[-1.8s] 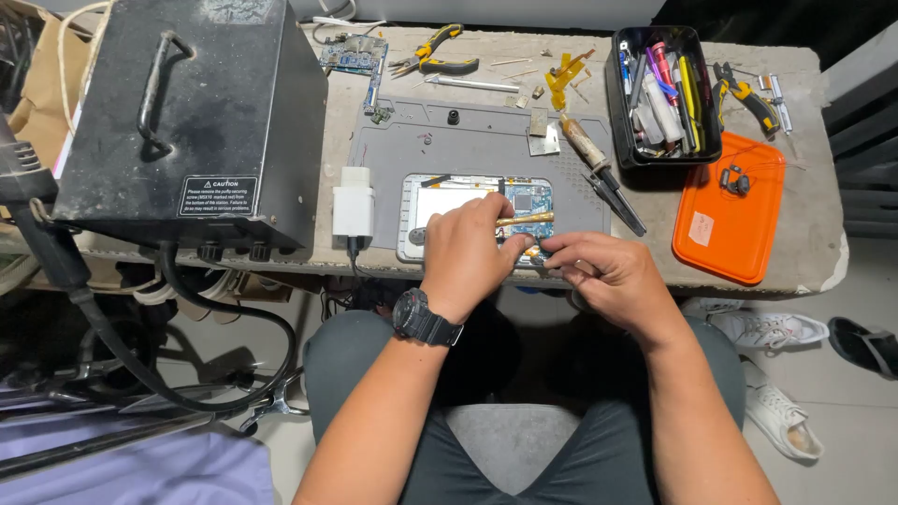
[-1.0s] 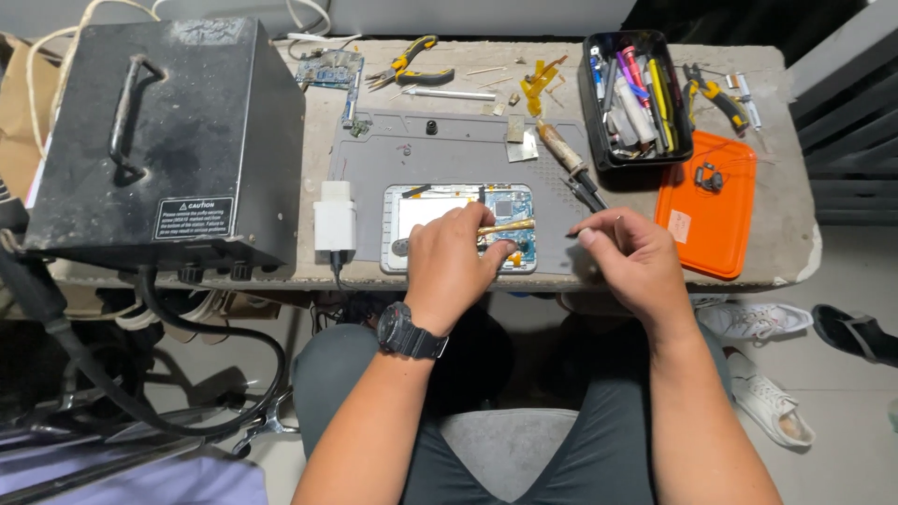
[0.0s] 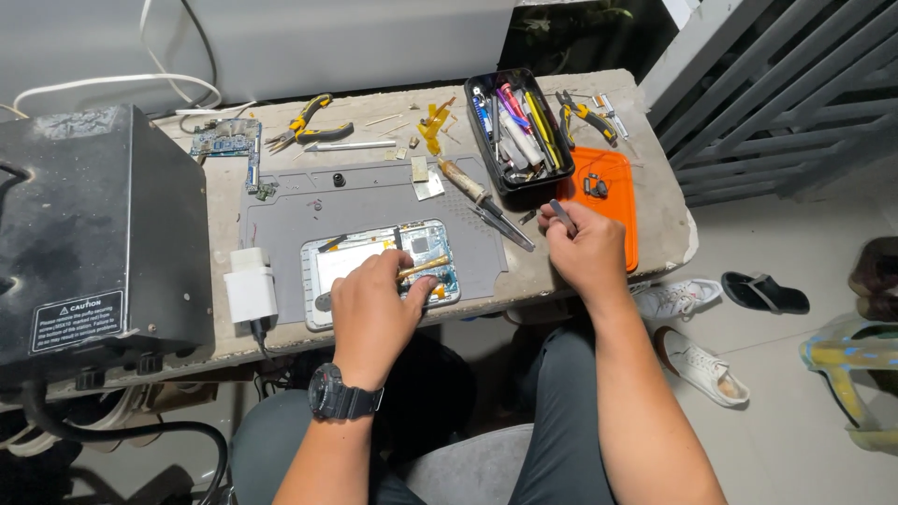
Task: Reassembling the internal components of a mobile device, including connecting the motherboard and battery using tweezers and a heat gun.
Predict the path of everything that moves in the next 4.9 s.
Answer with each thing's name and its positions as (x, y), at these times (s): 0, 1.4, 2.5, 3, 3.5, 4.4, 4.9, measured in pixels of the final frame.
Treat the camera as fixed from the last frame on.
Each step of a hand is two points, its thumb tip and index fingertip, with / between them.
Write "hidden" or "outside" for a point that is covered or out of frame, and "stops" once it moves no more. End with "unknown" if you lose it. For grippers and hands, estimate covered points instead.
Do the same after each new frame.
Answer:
gold precision screwdriver: (421, 268) (391, 259) (406, 279) (398, 267) (376, 255) (388, 264) (388, 264)
metal tweezers: (563, 217) (477, 276) (473, 244) stops
left hand: (432, 283)/(409, 268) (378, 272)/(377, 263) (406, 300)/(402, 291) (398, 290)/(401, 256) (397, 268)/(394, 254) (409, 272)/(411, 267) (408, 272)/(411, 267)
right hand: (554, 221)/(543, 214) (466, 278)/(455, 275) (459, 262)/(464, 241) stops

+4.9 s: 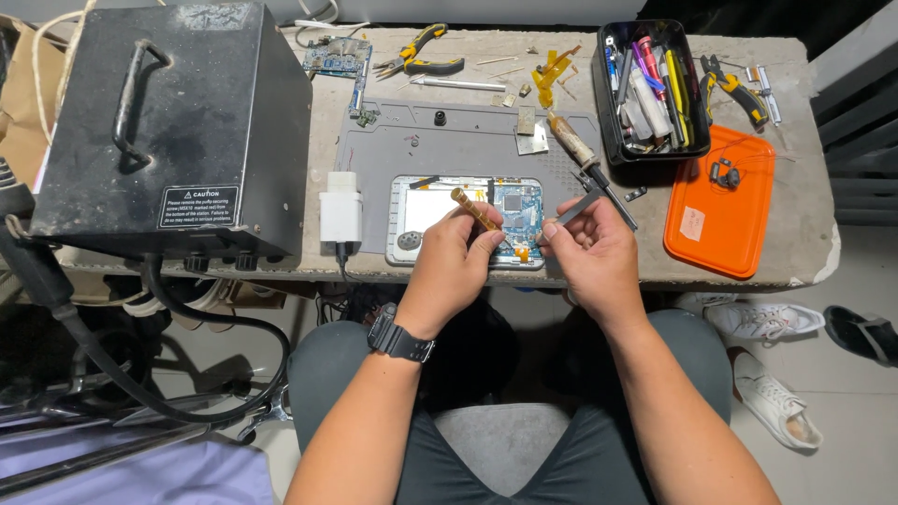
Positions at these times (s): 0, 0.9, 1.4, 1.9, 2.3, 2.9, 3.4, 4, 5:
metal tweezers: (570, 213) (567, 216) (567, 214) (536, 216) (535, 215) (540, 214) (561, 218) stops
right hand: (551, 225)/(562, 208) (549, 229)/(557, 215) (548, 227)/(556, 211) (525, 232)/(522, 217) (524, 232)/(520, 219) (527, 230)/(524, 216) (548, 231)/(548, 216) stops

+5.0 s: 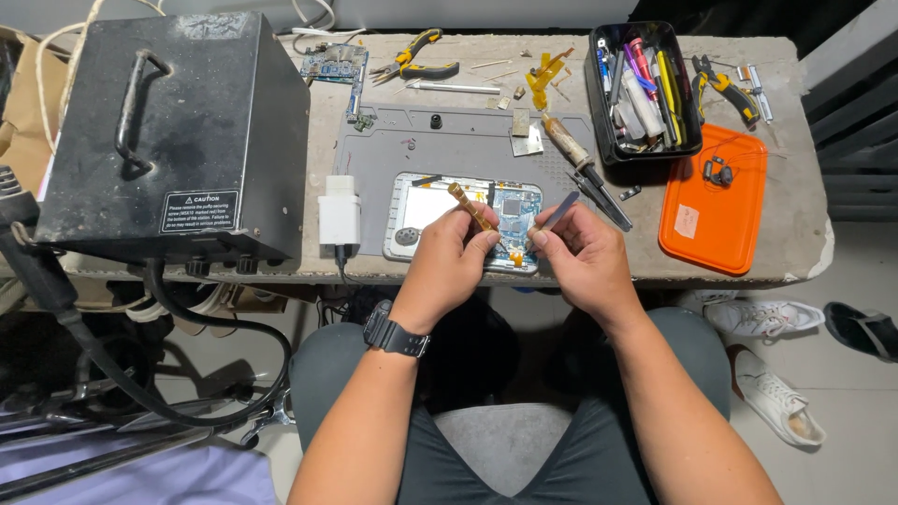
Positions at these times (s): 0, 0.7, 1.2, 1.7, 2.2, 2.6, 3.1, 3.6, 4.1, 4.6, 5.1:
gold precision screwdriver: (474, 213) (471, 210) (478, 209) (479, 210) (480, 210) (477, 210) (474, 210) (476, 209) (475, 211) (475, 207) (491, 175)
metal tweezers: (554, 217) (574, 243) (590, 225) (581, 221) (581, 223) (582, 224) (580, 224) (578, 224) (576, 229) (583, 226) (579, 250)
left hand: (493, 232)/(496, 225) (491, 224)/(494, 217) (496, 218)/(498, 212) (498, 220)/(501, 215) (499, 222)/(500, 216) (496, 220)/(499, 215) (497, 221)/(500, 216) (497, 221)/(500, 216) (496, 220)/(499, 215) (499, 224)/(500, 218) (498, 214)/(505, 204)
right hand: (538, 233)/(539, 218) (549, 247)/(555, 233) (581, 220)/(592, 215) (571, 216)/(600, 202) (571, 216)/(598, 206) (573, 216)/(603, 206) (571, 217)/(601, 207) (568, 217)/(594, 207) (566, 223)/(587, 214) (578, 221)/(601, 201) (603, 218)/(583, 211)

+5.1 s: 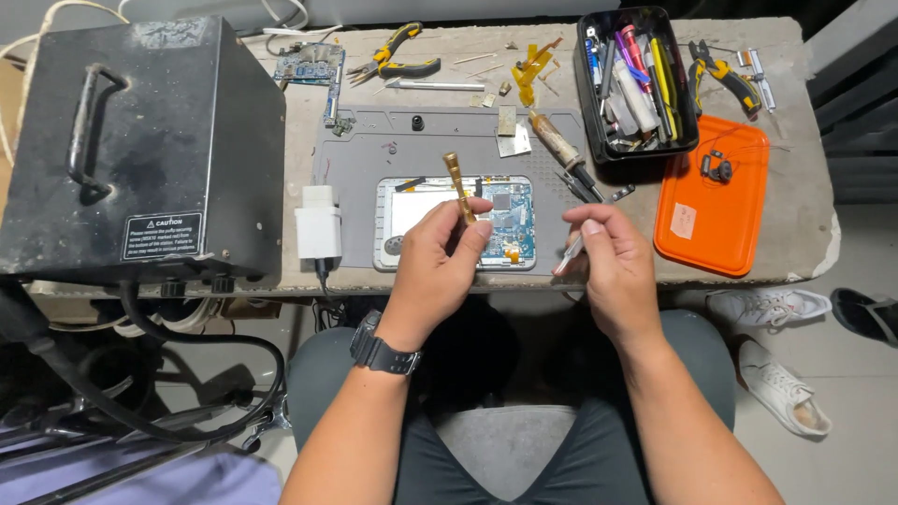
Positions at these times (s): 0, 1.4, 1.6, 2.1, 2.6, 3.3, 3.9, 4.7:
opened white tablet: (455, 223) (459, 224) (457, 223) (447, 221) (449, 228) (505, 307) (495, 324) (483, 322)
gold precision screwdriver: (462, 195) (583, 212) (583, 214) (575, 202) stops
metal tweezers: (570, 255) (573, 212) (572, 207) (558, 201) (543, 206) stops
left hand: (482, 223)/(489, 212) (488, 294)/(465, 184) (485, 290)/(462, 186) (490, 288)/(430, 183) (494, 286)/(423, 168) (495, 261)/(492, 258) (471, 252)/(471, 250) (478, 273)/(478, 267)
right hand: (594, 222)/(574, 214) (579, 218)/(592, 200) (578, 222)/(596, 197) (568, 230)/(549, 204) (543, 234)/(547, 205) (536, 211)/(535, 193) (526, 230)/(511, 219) (520, 252)/(513, 230)

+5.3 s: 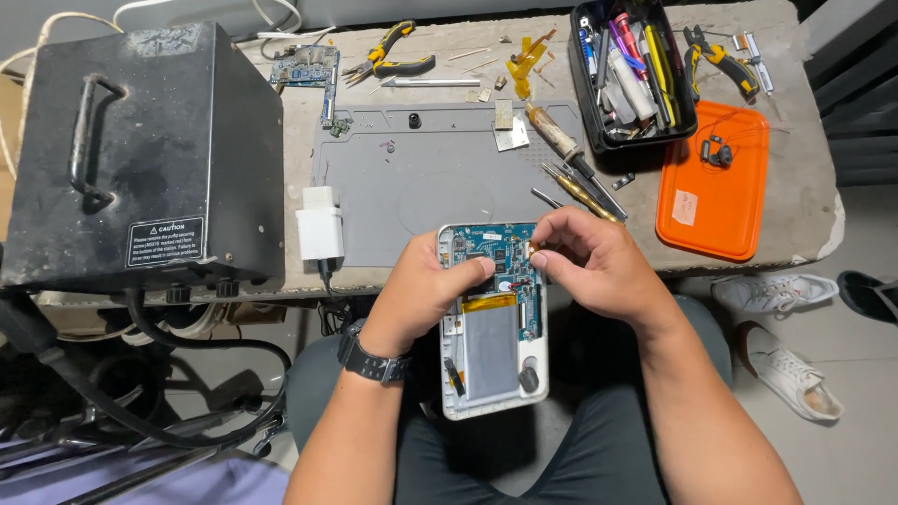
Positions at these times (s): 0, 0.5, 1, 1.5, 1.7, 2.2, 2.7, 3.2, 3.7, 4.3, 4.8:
left hand: (492, 267)/(496, 256) (511, 255)/(508, 246) (500, 255)/(498, 248) (493, 257)/(489, 249) (491, 261)/(488, 252) (484, 278)/(494, 260) (485, 279)/(497, 263) (489, 278)/(500, 269) (486, 279)/(493, 273) (495, 283)/(504, 278) (497, 289)/(506, 284)
right hand: (535, 259)/(529, 239) (551, 253)/(547, 229) (549, 248)/(543, 226) (543, 238)/(534, 228) (538, 243)/(532, 222) (537, 252)/(532, 214) (536, 260)/(527, 223) (530, 262)/(512, 225) (527, 262)/(504, 221) (530, 264)/(506, 228) (541, 246)/(512, 222)

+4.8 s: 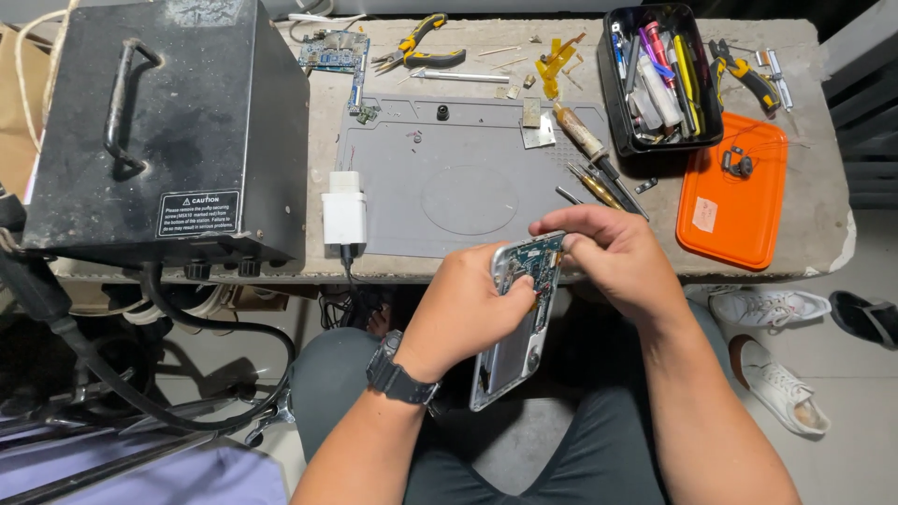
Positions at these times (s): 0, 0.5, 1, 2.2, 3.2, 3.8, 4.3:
opened white tablet: (515, 317) (515, 302) (518, 300) (517, 301) (516, 288) (517, 294) (521, 303)
left hand: (524, 284)/(531, 279) (511, 261)/(514, 264) (508, 254)/(513, 252) (513, 249)/(516, 240) (517, 236)/(510, 219) (520, 246)/(516, 231) (528, 256)/(530, 241)
right hand: (566, 244)/(539, 219) (546, 243)/(547, 209) (562, 233)/(553, 212) (565, 236)/(563, 206) (579, 233)/(582, 207) (574, 227)/(571, 214) (567, 232)/(569, 230)

